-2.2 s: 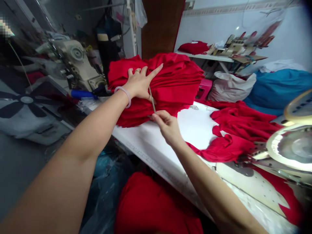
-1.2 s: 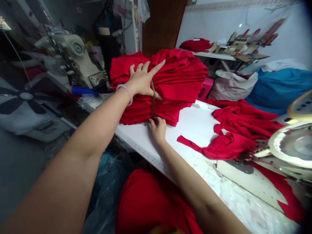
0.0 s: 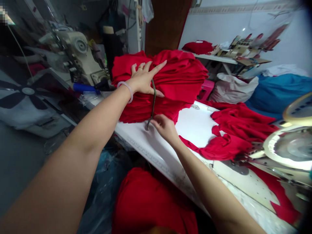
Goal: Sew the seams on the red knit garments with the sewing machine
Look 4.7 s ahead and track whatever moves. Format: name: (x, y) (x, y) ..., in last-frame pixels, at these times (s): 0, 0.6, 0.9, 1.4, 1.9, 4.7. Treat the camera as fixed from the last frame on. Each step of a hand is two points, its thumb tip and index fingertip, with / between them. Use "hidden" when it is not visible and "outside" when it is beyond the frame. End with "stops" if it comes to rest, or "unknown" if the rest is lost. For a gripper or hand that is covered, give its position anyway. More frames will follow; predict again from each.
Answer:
dark green fabric tie strip: (154, 103) (152, 98) (153, 90) (163, 94) (152, 93) (81, 113)
left hand: (160, 98)/(162, 62) (154, 92)/(161, 66) (159, 40)/(155, 52) (148, 60)/(146, 64) (148, 69)/(148, 65) (72, 122)/(74, 129)
right hand: (149, 125)/(151, 125) (220, 79)/(198, 74) (150, 116)/(151, 110) (169, 80)/(168, 93) (144, 51)/(146, 61) (151, 83)/(153, 67)

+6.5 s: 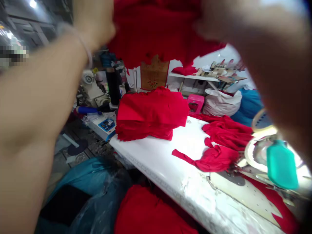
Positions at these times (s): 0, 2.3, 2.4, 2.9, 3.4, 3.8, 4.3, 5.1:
stack of red fabric pieces: (158, 29) (167, 107) stops
red knit garment panel: hidden hidden hidden hidden (212, 182) (193, 180) (194, 183) (244, 211)

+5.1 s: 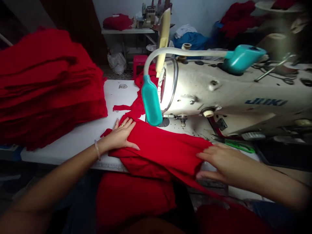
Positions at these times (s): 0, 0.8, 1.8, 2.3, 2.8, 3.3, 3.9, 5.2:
red knit garment panel: (161, 150) (163, 151) (163, 151) (163, 151) (177, 137) (176, 136) (177, 137) (171, 135)
red knit garment panel: hidden (144, 200) (138, 200) (130, 144) (138, 138) (123, 127) (123, 127) (119, 119)
left hand: (139, 148)/(136, 122) (127, 224)/(137, 212) (143, 169)/(142, 171) (146, 124)/(148, 127) (159, 123)/(158, 123) (152, 147)/(154, 146) (148, 149)/(156, 148) (155, 125)/(158, 124)
right hand: (197, 178)/(197, 159) (171, 200)/(171, 199) (159, 188)/(158, 184) (156, 158)/(148, 152) (162, 148)/(158, 148) (161, 150)/(157, 149) (161, 152)/(157, 151) (271, 145)/(262, 140)

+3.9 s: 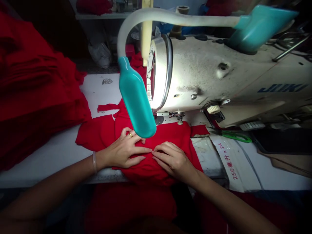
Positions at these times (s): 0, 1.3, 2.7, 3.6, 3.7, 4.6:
red knit garment panel: (173, 136) (166, 134) (161, 150) (179, 150) stops
red knit garment panel: (110, 132) (103, 123) (133, 162) (139, 178) stops
left hand: (142, 155)/(151, 152) (147, 124)/(150, 123) (151, 136)/(155, 130) (136, 131)/(158, 109) (133, 128)/(158, 116) (135, 113)/(144, 100)
right hand: (156, 157)/(152, 155) (268, 133)/(258, 129) (163, 136)/(154, 131) (248, 52)/outside (241, 35)/(247, 1) (237, 35)/(233, 16)

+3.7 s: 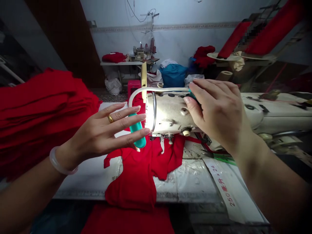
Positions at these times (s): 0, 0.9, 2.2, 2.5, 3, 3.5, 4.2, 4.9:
red knit garment panel: (165, 159) (165, 159) (165, 159) (165, 159) (159, 161) (163, 170) (156, 164) (161, 162)
red knit garment panel: (136, 175) (136, 175) (136, 175) (136, 175) (135, 169) (141, 165) (132, 161) (137, 161)
left hand: (134, 141)/(147, 134) (136, 132)/(141, 125) (133, 134)/(143, 125) (133, 134)/(142, 127) (151, 224)/(146, 189) (110, 160)/(118, 155) (139, 209)/(145, 201) (146, 186)/(153, 182)
right hand: (188, 98)/(188, 85) (185, 98)/(186, 88) (185, 98)/(186, 87) (183, 98)/(187, 87) (171, 157)/(162, 154) (156, 213)/(159, 211) (151, 202)/(141, 193) (160, 195)/(155, 191)

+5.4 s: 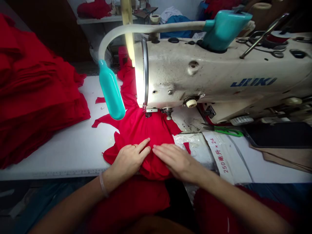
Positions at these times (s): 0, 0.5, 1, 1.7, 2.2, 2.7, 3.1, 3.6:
red knit garment panel: (158, 133) (159, 133) (159, 139) (157, 139) (157, 136) (158, 135) (157, 129) (152, 128)
red knit garment panel: (132, 133) (134, 122) (141, 144) (137, 136) (133, 130) (134, 125) (133, 144) (134, 116)
left hand: (139, 152)/(148, 148) (139, 133)/(145, 130) (141, 130)/(145, 125) (141, 136)/(141, 134) (148, 147)/(151, 145) (142, 142)/(148, 137) (142, 128)/(146, 124) (141, 124)/(140, 121)
right hand: (165, 154)/(153, 148) (163, 185)/(169, 180) (146, 169)/(146, 164) (138, 184)/(136, 164) (136, 183)/(135, 167) (138, 179)/(139, 159) (135, 158)/(136, 141) (151, 129)/(155, 135)

